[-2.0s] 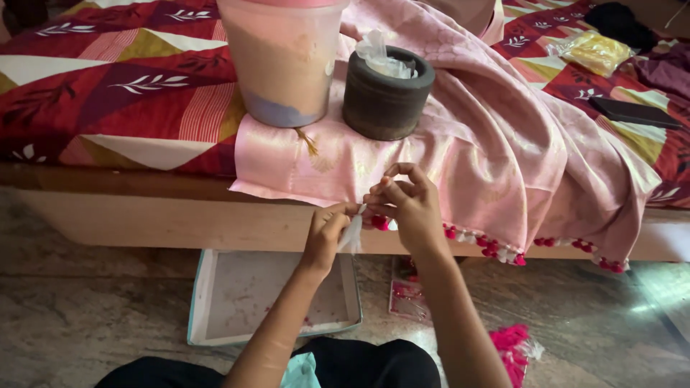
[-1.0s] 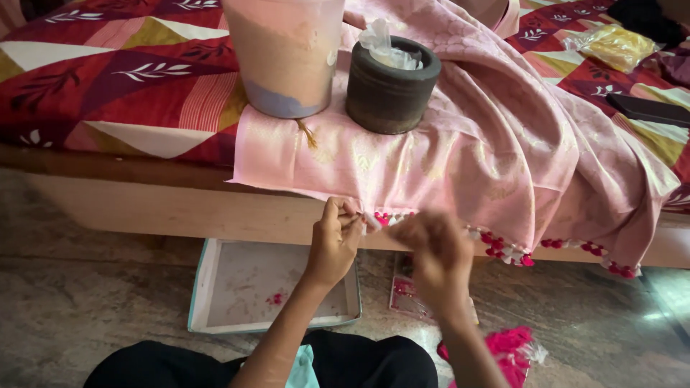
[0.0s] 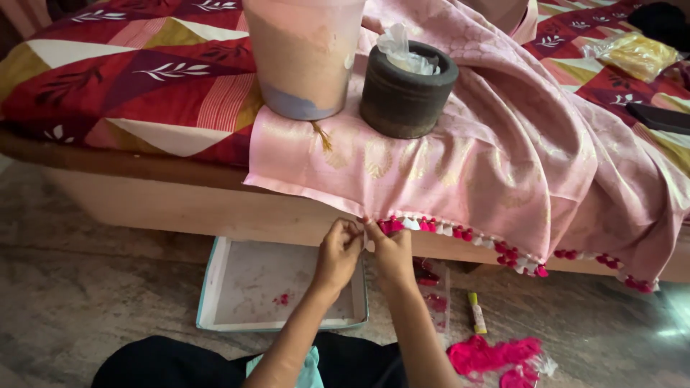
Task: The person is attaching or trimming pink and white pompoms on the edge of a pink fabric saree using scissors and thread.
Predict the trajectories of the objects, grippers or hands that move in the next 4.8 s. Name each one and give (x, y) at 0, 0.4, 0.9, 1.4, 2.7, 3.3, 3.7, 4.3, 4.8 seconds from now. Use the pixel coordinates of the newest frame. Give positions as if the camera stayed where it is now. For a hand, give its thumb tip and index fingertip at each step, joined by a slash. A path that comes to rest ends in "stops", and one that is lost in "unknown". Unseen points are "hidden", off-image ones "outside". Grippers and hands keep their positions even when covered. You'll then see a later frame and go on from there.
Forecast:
white thread tassel: (369, 239) (365, 222) (367, 225) (368, 226) (367, 230) (372, 233) (373, 236) (374, 228) (376, 229)
purple comb: hidden hidden hidden hidden (419, 267) (442, 277) (431, 295) hidden hidden
left hand: (362, 234)/(358, 233) (355, 213)/(364, 214) (370, 211)/(375, 215) (372, 211)/(375, 218) (368, 211)/(376, 213) (375, 217)/(379, 219) (372, 219)/(377, 233) (373, 237)/(373, 236) (372, 220)/(375, 230)
right hand: (368, 220)/(362, 226) (365, 227)/(355, 229) (365, 297)/(375, 280) unknown

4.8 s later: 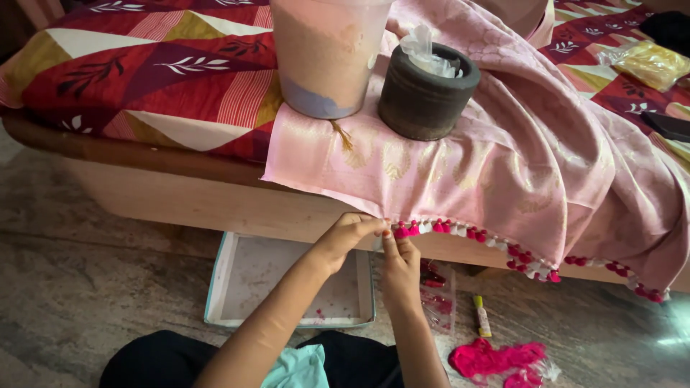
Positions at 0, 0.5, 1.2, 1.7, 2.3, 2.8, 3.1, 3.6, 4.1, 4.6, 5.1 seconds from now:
right hand: (388, 233)/(377, 231) (382, 252)/(378, 245) (382, 162)/(378, 155) (374, 152)/(369, 156) (376, 162)/(373, 156) (375, 163)/(372, 166) (375, 168)/(372, 164) (368, 162)/(366, 161) (373, 173)/(369, 172) (368, 163)/(365, 161) (368, 173)/(365, 172)

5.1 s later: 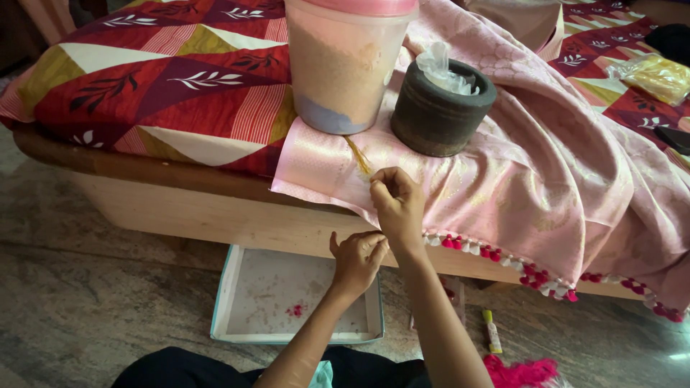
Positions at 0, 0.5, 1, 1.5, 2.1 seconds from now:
gold thread strand: hidden hidden hidden (372, 191) (381, 163)
right hand: (377, 183)/(374, 182) (392, 199)/(391, 190) (375, 185)/(374, 176) (379, 197)/(380, 195) (392, 159)/(389, 158)

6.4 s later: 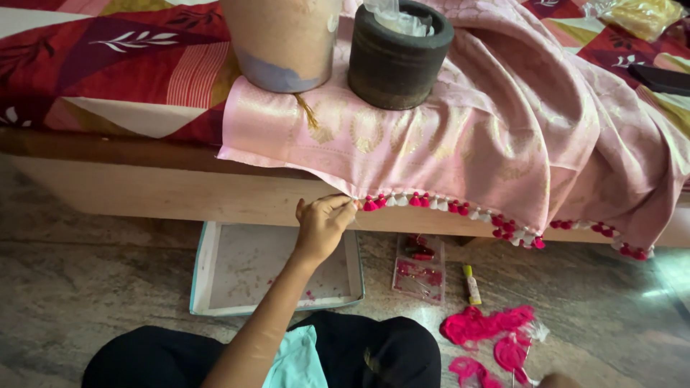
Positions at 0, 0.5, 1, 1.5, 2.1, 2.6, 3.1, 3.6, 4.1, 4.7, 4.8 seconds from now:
white thread tassel: (357, 204) (348, 214) (350, 203) (343, 204) (342, 202) (345, 207) (344, 200) (343, 206) (344, 199) (343, 205) (344, 206)
left hand: (354, 204)/(358, 206) (351, 203)/(359, 211) (351, 204)/(355, 210) (346, 208)/(344, 204) (342, 205)/(341, 202) (344, 208)/(346, 208) (343, 206)/(344, 204) (341, 207)/(349, 208) (343, 206)/(345, 205) (342, 207)/(348, 208) (342, 207)/(350, 211)
right hand: outside (363, 207)/(364, 205) (372, 202)/(363, 195) (332, 193)/(335, 189) (356, 205)/(349, 197) (366, 218)/(362, 209) (325, 180)/(329, 178) (351, 218)/(349, 211) (347, 192)/(335, 182) (353, 213)/(350, 200) (353, 215)/(352, 204)

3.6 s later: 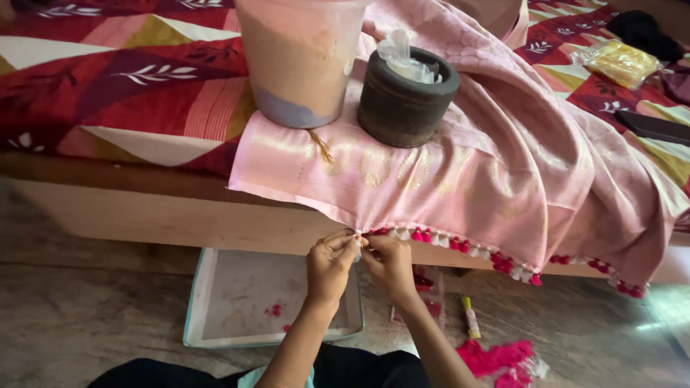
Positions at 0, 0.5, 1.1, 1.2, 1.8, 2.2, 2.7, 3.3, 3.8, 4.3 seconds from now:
white thread tassel: (358, 239) (360, 232) (357, 239) (359, 240) (367, 255) (370, 249) (374, 248) (373, 249) (375, 253) (371, 255)
left hand: (356, 240)/(364, 241) (358, 239)/(360, 238) (357, 240)/(363, 241) (358, 240)/(365, 244) (368, 244)/(366, 246) (366, 242)/(368, 245) (372, 249)/(363, 245) (367, 238)/(365, 235) stops
right hand: (365, 250)/(362, 243) (364, 226)/(352, 216) (368, 246)/(365, 233) (367, 248)/(366, 237) (391, 254)/(380, 240) (385, 237)/(385, 235) (381, 239)/(377, 240) (383, 246)/(381, 245) (381, 251)/(381, 240) (380, 251)/(381, 244)

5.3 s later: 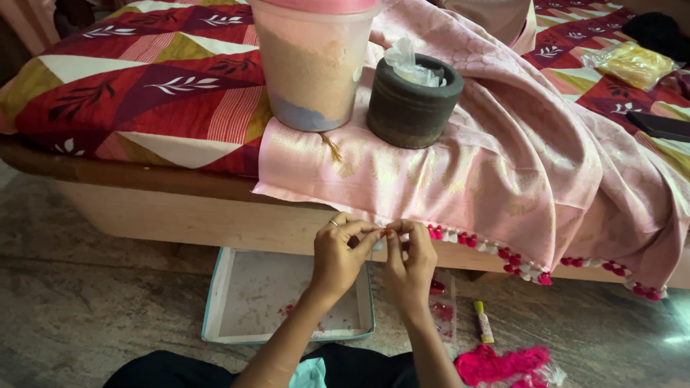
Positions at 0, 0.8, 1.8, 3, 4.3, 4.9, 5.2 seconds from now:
white thread tassel: (378, 242) (378, 242) (382, 234) (369, 224) (368, 217) stops
gold thread strand: (383, 230) (378, 226) (384, 217) hidden (366, 210) (364, 213) (361, 215)
left hand: (379, 234)/(378, 226) (371, 228)/(368, 224) (372, 205)/(385, 214) (377, 229)/(362, 211) (355, 215)/(359, 216) stops
right hand: (391, 232)/(390, 226) (388, 230)/(388, 222) (403, 217)/(397, 215) (459, 319)/(453, 313) unknown

